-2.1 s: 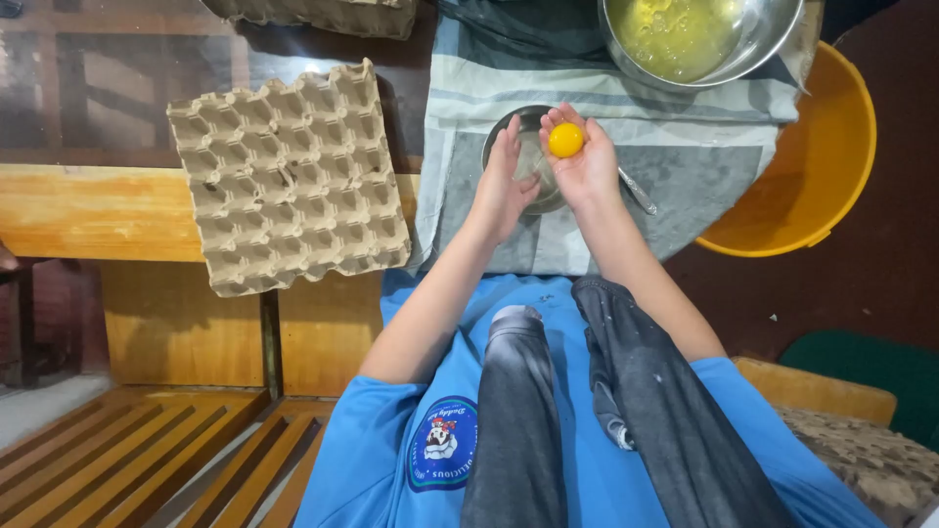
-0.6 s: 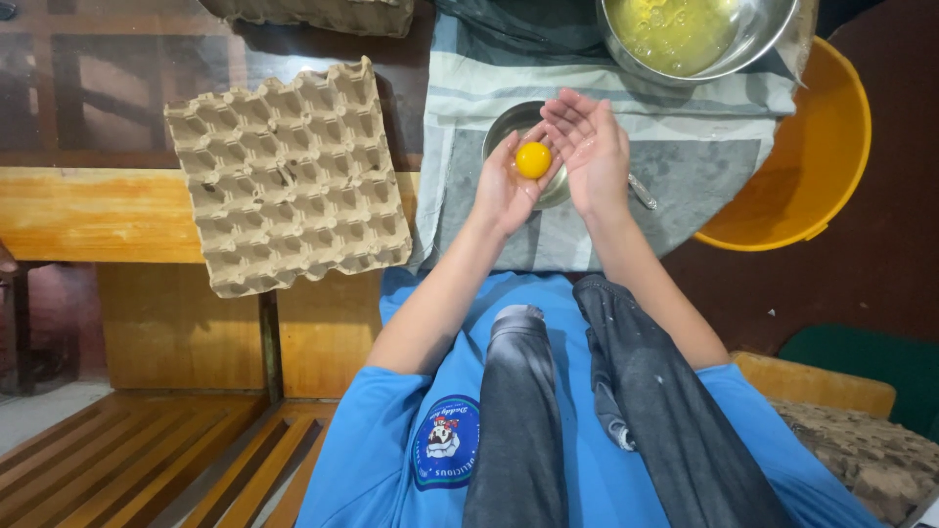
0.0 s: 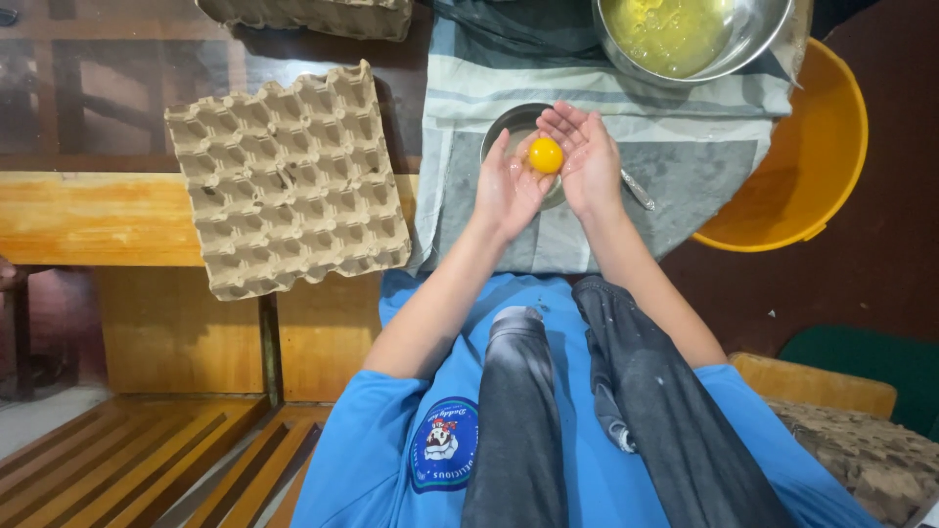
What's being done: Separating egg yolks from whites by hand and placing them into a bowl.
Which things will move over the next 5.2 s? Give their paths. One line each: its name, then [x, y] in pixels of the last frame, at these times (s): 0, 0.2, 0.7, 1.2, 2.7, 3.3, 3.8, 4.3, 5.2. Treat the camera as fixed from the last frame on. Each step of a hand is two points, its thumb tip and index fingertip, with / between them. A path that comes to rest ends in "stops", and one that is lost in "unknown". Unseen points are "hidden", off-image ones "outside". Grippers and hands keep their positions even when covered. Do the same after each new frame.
egg yolk: [546, 155] [546, 155] [550, 156] [552, 157] [562, 147] [553, 150] [531, 162] stops
left hand: [505, 131]/[544, 129] [501, 135]/[541, 133] [497, 133]/[541, 135] [490, 135]/[534, 140] [511, 130]/[526, 109] [521, 138]/[543, 136] [520, 134]/[550, 125] [504, 129]/[534, 111] [481, 142]/[511, 116]
right hand: [598, 112]/[560, 104] [590, 117]/[557, 108] [583, 126]/[553, 117] [581, 130]/[552, 121] [589, 128]/[558, 116] [586, 120]/[554, 111] [625, 97]/[583, 87] [600, 136]/[573, 111] [569, 124]/[537, 110]

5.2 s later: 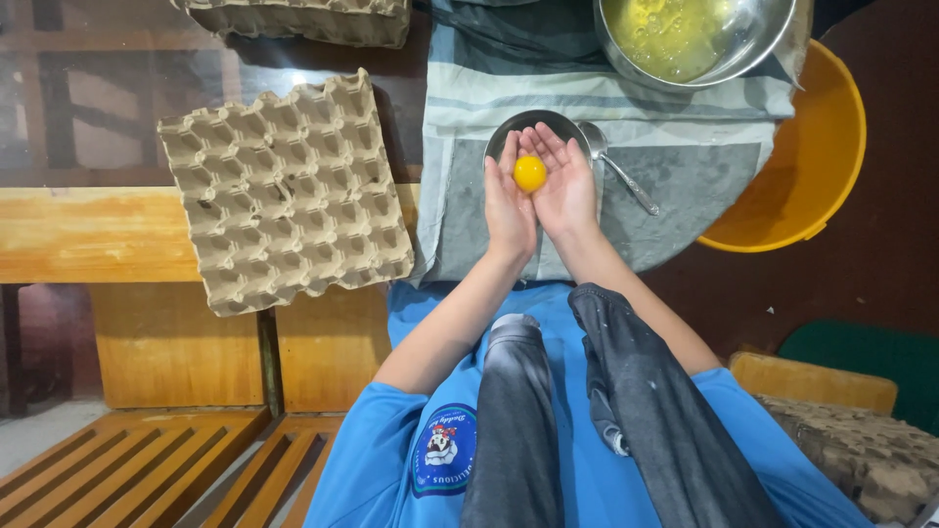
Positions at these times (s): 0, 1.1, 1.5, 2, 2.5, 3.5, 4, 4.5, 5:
egg yolk: [530, 173] [545, 159] [556, 151] [561, 141] [554, 148] [527, 168] [523, 162] [513, 159] [515, 168]
left hand: [487, 160]/[515, 131] [477, 157]/[510, 134] [481, 149]/[504, 128] [487, 127]/[507, 109] [522, 126]/[542, 120] [519, 133]/[552, 120] [505, 129]/[540, 115] stops
right hand: [573, 138]/[541, 124] [568, 135]/[542, 124] [580, 128]/[551, 115] [586, 118]/[556, 103] [583, 121]/[553, 107] [611, 98]/[565, 84] [595, 125]/[555, 120] [587, 149]/[548, 148] [571, 149]/[537, 152]

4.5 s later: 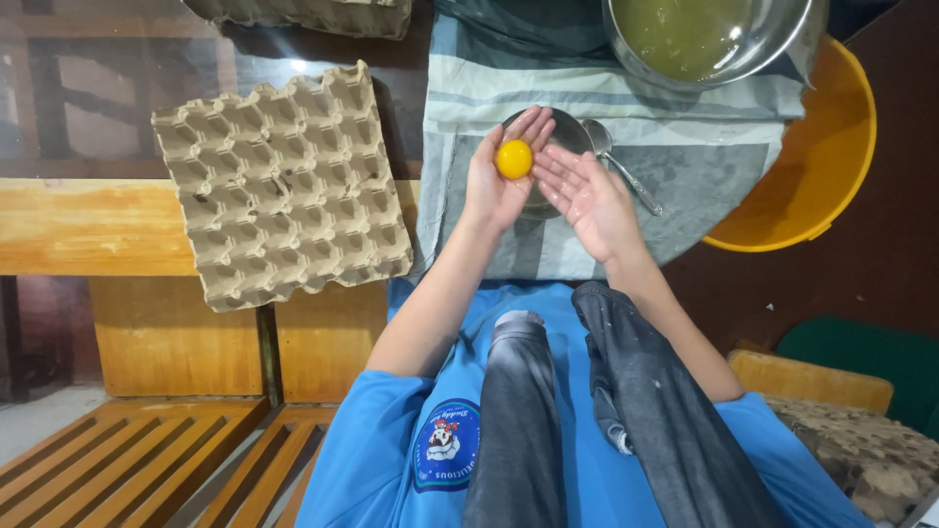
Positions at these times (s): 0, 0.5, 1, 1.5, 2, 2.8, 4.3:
egg yolk: [514, 158] [515, 168] [533, 174] [554, 172] [561, 160] [545, 164] [535, 181]
left hand: [500, 125]/[536, 106] [501, 128]/[537, 109] [498, 129]/[534, 112] [496, 135]/[530, 117] [511, 141]/[541, 141] [523, 148]/[543, 150] [518, 144]/[554, 136]
right hand: [590, 151]/[550, 148] [573, 150]/[538, 152] [564, 146]/[536, 149] [570, 143]/[538, 143] [581, 126]/[548, 122] [547, 137]/[540, 120] [595, 145]/[514, 160]

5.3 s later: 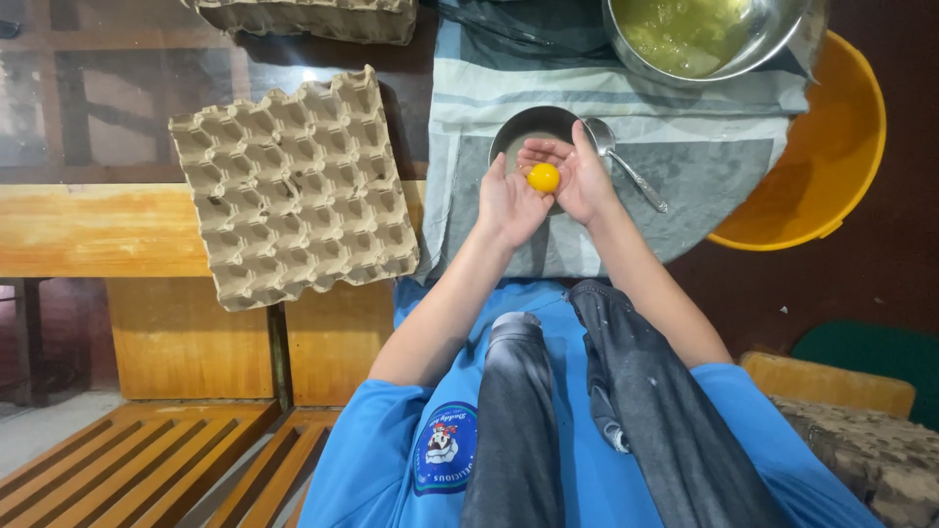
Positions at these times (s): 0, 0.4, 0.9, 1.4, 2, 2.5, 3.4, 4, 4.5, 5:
egg yolk: [543, 177] [548, 168] [558, 165] [580, 149] [572, 154] [570, 152] [534, 172] [525, 173] stops
left hand: [501, 152]/[546, 152] [505, 154]/[539, 156] [509, 157]/[524, 160] [522, 139]/[534, 124] [537, 117]/[533, 101] [540, 138]/[555, 137] [532, 128]/[559, 123] [525, 134]/[558, 120] [526, 138]/[559, 123] [524, 141]/[557, 127]
right hand: [579, 123]/[528, 142] [563, 127]/[525, 142] [565, 129]/[535, 135] [603, 114]/[565, 114] [607, 121]/[562, 117] [622, 116]/[563, 111] [661, 102]/[562, 91] [576, 149]/[560, 103] [678, 45]/[690, 13] [668, 51]/[676, 32]

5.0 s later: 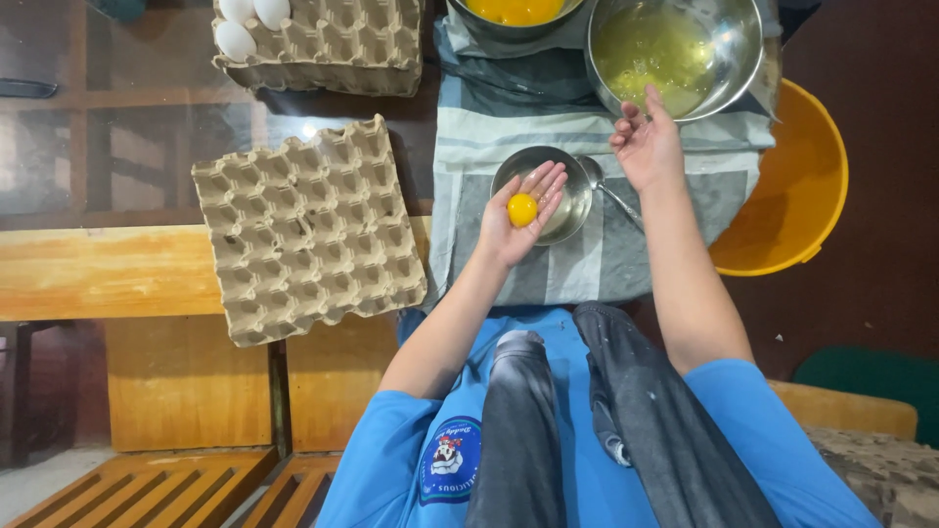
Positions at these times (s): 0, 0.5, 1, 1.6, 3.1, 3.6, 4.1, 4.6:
egg yolk: [522, 208] [527, 210] [536, 210] [539, 214] [555, 188] [562, 182] [567, 179] [570, 186]
left hand: [521, 177]/[551, 164] [526, 175]/[551, 168] [532, 180]/[548, 181] [517, 170]/[536, 178] [508, 186]/[538, 180] [518, 184]/[540, 183] [515, 155]/[525, 165] [556, 225]/[544, 196]
right hand: [645, 96]/[651, 81] [632, 136]/[577, 114] [607, 156]/[539, 148] [597, 152]/[530, 157] [580, 152]/[538, 150] [587, 152]/[547, 146] [592, 150]/[553, 144] [596, 157]/[559, 151]

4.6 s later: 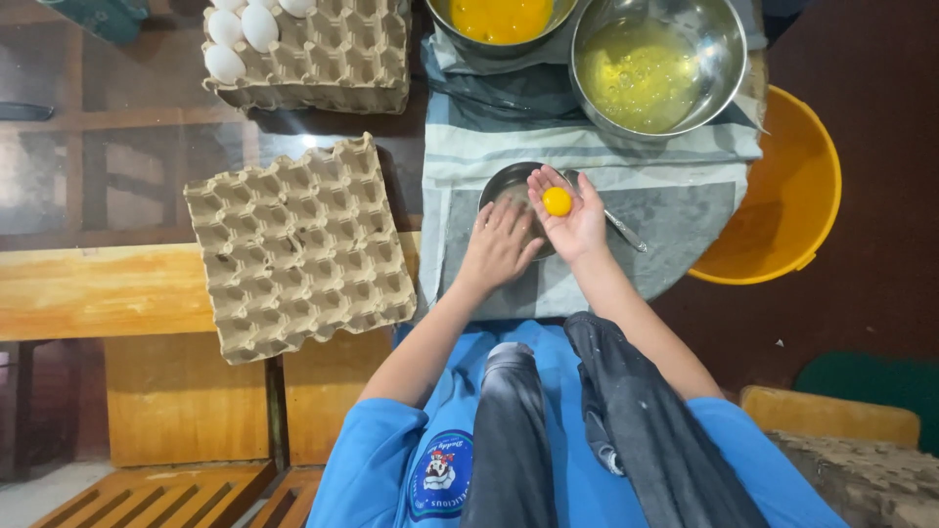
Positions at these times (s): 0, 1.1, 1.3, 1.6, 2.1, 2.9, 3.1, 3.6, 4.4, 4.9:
egg yolk: [558, 201] [552, 203] [542, 209] [529, 220] [521, 180] [517, 161] [518, 97] outside hidden hidden
left hand: [544, 241]/[532, 211] [520, 190]/[537, 195] [522, 189]/[540, 193] [528, 190]/[550, 188] [529, 152]/[543, 158] [539, 136]/[547, 154] [536, 66]/[547, 87] outside [490, 19]/[494, 25] [540, 98]/[549, 80]
right hand: [583, 173]/[546, 167] [587, 171]/[542, 164] [589, 171]/[537, 165] [624, 156]/[562, 148] [594, 178]/[566, 173] [591, 185]/[564, 183] [534, 212]/[528, 209] [531, 249]/[532, 209] [543, 239]/[540, 211] [546, 233]/[543, 208]

